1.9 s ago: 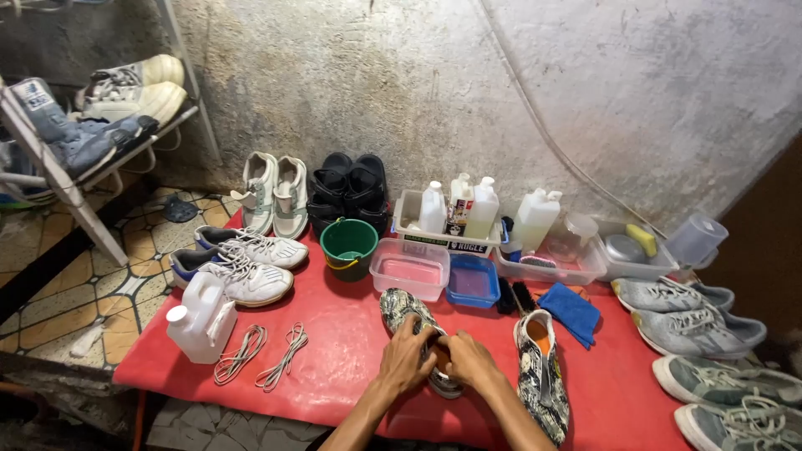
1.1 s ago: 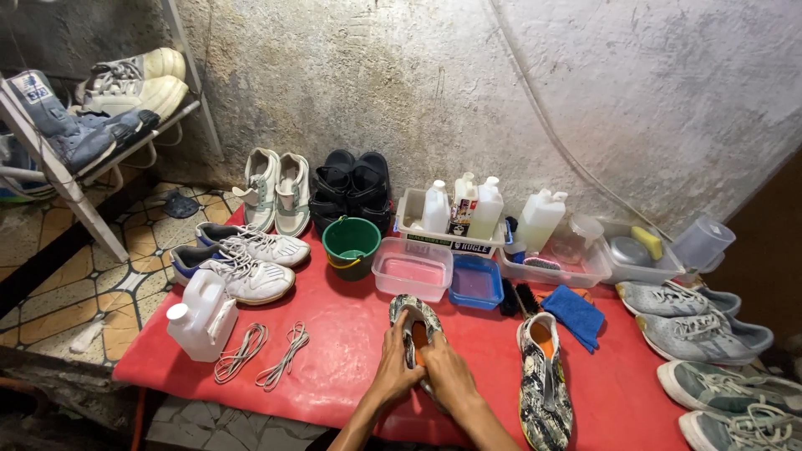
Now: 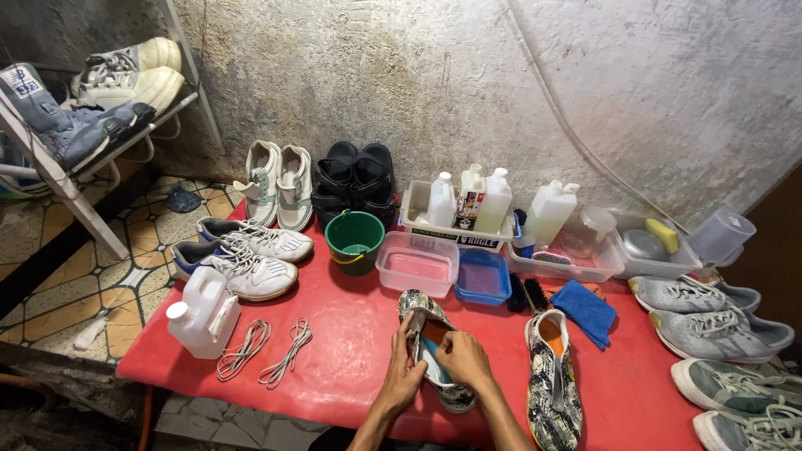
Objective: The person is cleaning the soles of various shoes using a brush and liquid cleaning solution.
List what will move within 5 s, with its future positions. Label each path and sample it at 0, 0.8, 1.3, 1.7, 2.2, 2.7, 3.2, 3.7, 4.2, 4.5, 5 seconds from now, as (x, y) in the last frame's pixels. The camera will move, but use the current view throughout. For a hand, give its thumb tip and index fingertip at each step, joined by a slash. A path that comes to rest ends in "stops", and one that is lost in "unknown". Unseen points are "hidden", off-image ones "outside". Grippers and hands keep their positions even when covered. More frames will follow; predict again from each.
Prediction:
black-and-cream patterned sneaker: (435, 350) (434, 351) (433, 352) (437, 356) (440, 356) (441, 357) (443, 361) (416, 325) stops
orange insole with blue underside: (432, 345) (433, 340) (436, 341) (443, 349) (465, 354) (480, 338) (478, 345) (451, 354) (459, 354) (437, 357) (347, 349)
left hand: (421, 366)/(412, 313) (421, 367)/(419, 312) (428, 367)/(426, 315) (428, 364)/(425, 314) (433, 369)/(424, 311) (451, 360)/(424, 313) (448, 357)/(422, 313) (442, 358)/(452, 348) (449, 362)/(450, 356) (425, 358)/(431, 351) (336, 357)/(328, 337)
right hand: (441, 350)/(443, 356) (435, 366)/(442, 359) (438, 362)/(448, 355) (445, 377)/(454, 351) (470, 365)/(471, 353) (504, 343)/(511, 335) (521, 359)/(530, 351) (474, 448)/(468, 416) (468, 394)/(474, 367) (472, 402)/(468, 381) (488, 419)/(485, 410)

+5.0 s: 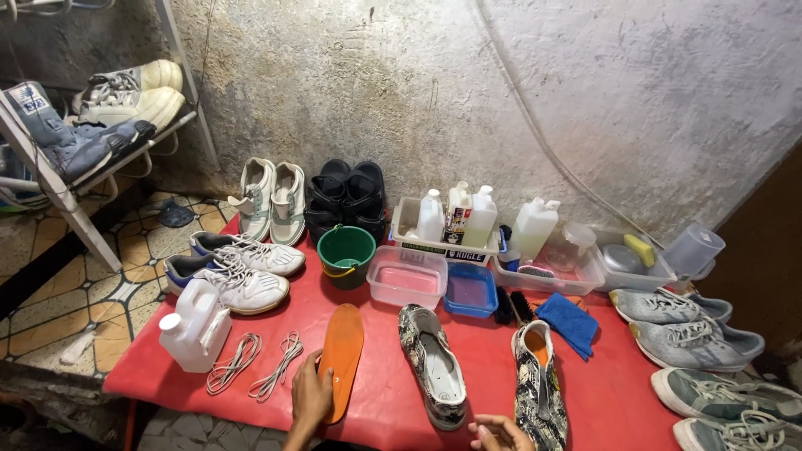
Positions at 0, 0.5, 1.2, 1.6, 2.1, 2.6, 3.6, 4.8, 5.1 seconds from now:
black-and-cream patterned sneaker: (434, 366) (433, 364) (500, 380) stops
black-and-cream patterned sneaker: (539, 383) (539, 383) (539, 383) (536, 384) (540, 393) (535, 395) (396, 401) (435, 394) (439, 393)
orange insole with blue underside: (535, 341) (535, 341) (535, 341) (535, 341) (547, 348) (508, 369) (416, 417) (437, 404) (436, 403)
left hand: (329, 369)/(321, 350) (417, 400)/(413, 365) (460, 414)/(458, 391) (420, 421)/(424, 395) (421, 427)/(424, 408) (449, 416)/(425, 356) (436, 433)/(412, 423) (425, 382)/(411, 384) (421, 381)/(408, 383)
right hand: (479, 429)/(476, 420) (441, 424)/(456, 382) (489, 428)/(511, 421) (538, 400)/(562, 387) (536, 393)/(572, 385) (557, 398)/(570, 348) (415, 401)/(432, 377) (445, 393)/(448, 369) (453, 384)/(451, 366)

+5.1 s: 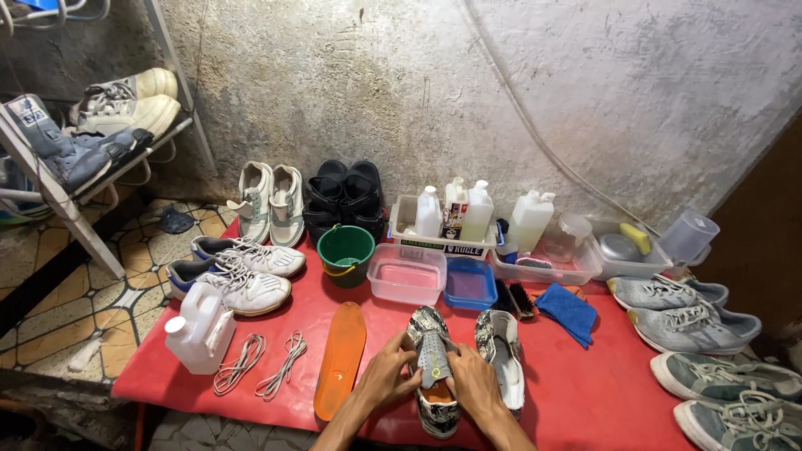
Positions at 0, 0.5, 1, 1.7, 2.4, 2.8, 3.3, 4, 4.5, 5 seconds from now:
black-and-cream patterned sneaker: (434, 370) (435, 370) (432, 370) (434, 368) (429, 364) (432, 366) (433, 367) (434, 370) (435, 371) (432, 353)
orange insole with blue underside: (437, 392) (435, 375) (435, 372) (434, 368) (425, 358) (429, 366) (432, 359) (440, 377) (450, 369) (477, 415)
left hand: (423, 372)/(410, 375) (433, 380)/(425, 377) (429, 374)/(430, 348) (424, 372)/(428, 335) (429, 377)/(428, 343) (428, 374)/(427, 337) (425, 375)/(423, 339) (424, 372)/(426, 336) stops
right hand: (454, 375)/(452, 358) (459, 334)/(455, 354) (451, 368)/(452, 343) (439, 380)/(452, 359) (440, 377)/(438, 374) (439, 366)/(433, 366) (434, 378)/(430, 360) (434, 366)/(429, 357) (447, 357)/(440, 350) (488, 418)/(477, 416)

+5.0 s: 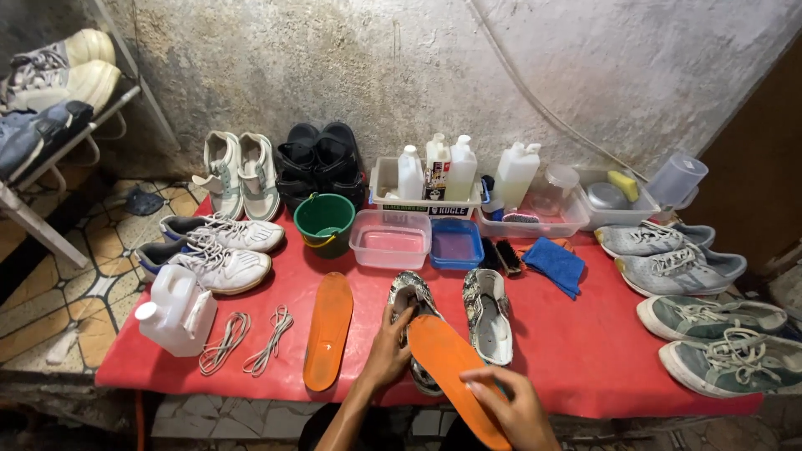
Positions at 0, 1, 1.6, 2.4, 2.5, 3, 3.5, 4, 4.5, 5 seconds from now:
black-and-cream patterned sneaker: (489, 319) (489, 319) (489, 319) (484, 328) (499, 332) (568, 337) stops
black-and-cream patterned sneaker: (415, 319) (420, 332) (420, 332) (416, 330) (413, 333) (411, 337) (428, 363) (444, 347) (436, 330) (439, 334)
orange insole with blue underside: (459, 380) (332, 324) (326, 321) (331, 329) stops
left hand: (422, 341)/(412, 304) (325, 322)/(313, 301) (322, 329)/(319, 323) (438, 389)/(420, 373) (422, 391)/(409, 371) (408, 380)/(378, 364) (379, 347)/(383, 348) (433, 403)/(412, 369) (440, 385)/(422, 358) (419, 352)/(416, 314)
right hand: (471, 381)/(460, 379) (431, 430)/(424, 424) (472, 379)/(478, 366) (478, 368)/(501, 368) (498, 373)/(518, 372) (556, 369)/(588, 351) (473, 386)/(486, 332) (488, 372)/(491, 333) (429, 352)/(430, 348) (449, 345)/(461, 321)

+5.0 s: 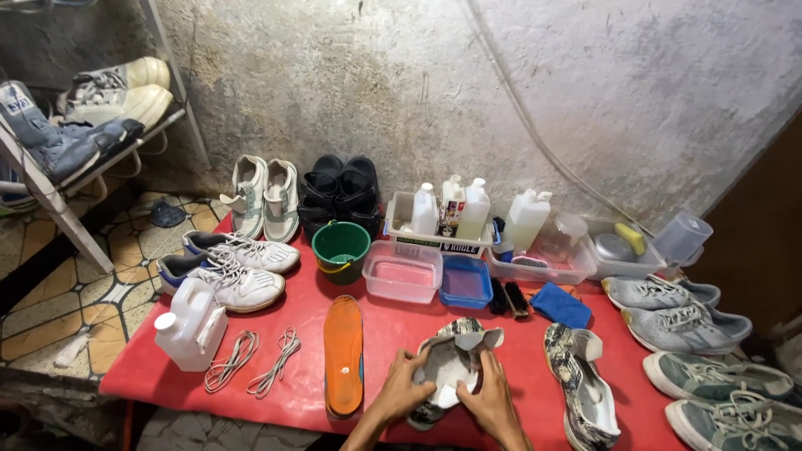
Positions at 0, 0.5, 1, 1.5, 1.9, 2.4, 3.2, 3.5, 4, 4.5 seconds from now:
right hand: (459, 382)/(472, 358) (458, 384)/(491, 347) (445, 389)/(444, 385) (439, 360)/(437, 366) (444, 347)/(444, 357) (477, 326)/(472, 332) (451, 359)/(447, 362) (450, 360)/(446, 359) (484, 341)/(476, 344) (494, 370)/(493, 384)

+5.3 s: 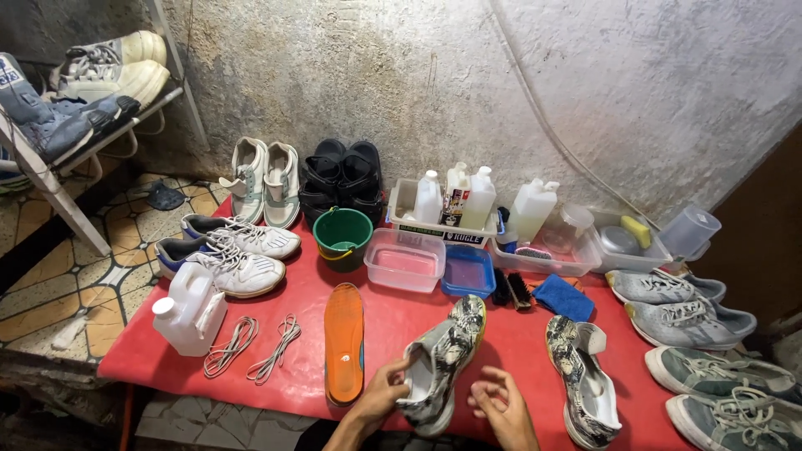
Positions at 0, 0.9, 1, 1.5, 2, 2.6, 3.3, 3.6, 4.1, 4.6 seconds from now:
black-and-cream patterned sneaker: (442, 362) (462, 392) (462, 393) (446, 365) (445, 352) (443, 364) (453, 371) (459, 389) (460, 411) (464, 405)
left hand: (408, 394)/(425, 359) (447, 430)/(435, 385) (440, 426)/(433, 381) (395, 342)/(391, 346) (412, 378)/(403, 315) (407, 359)/(416, 372) (430, 393)/(417, 369) (449, 424)/(439, 386) (462, 422)/(457, 358) (477, 434)/(450, 349)
right hand: (476, 389)/(483, 372) (470, 378)/(476, 376) (487, 374)/(482, 377) (497, 336)/(499, 337) (490, 342)/(492, 337) (494, 335)/(494, 327) (488, 357)/(515, 322) (479, 376)/(518, 320) (474, 393)/(479, 345) (470, 402)/(483, 344)

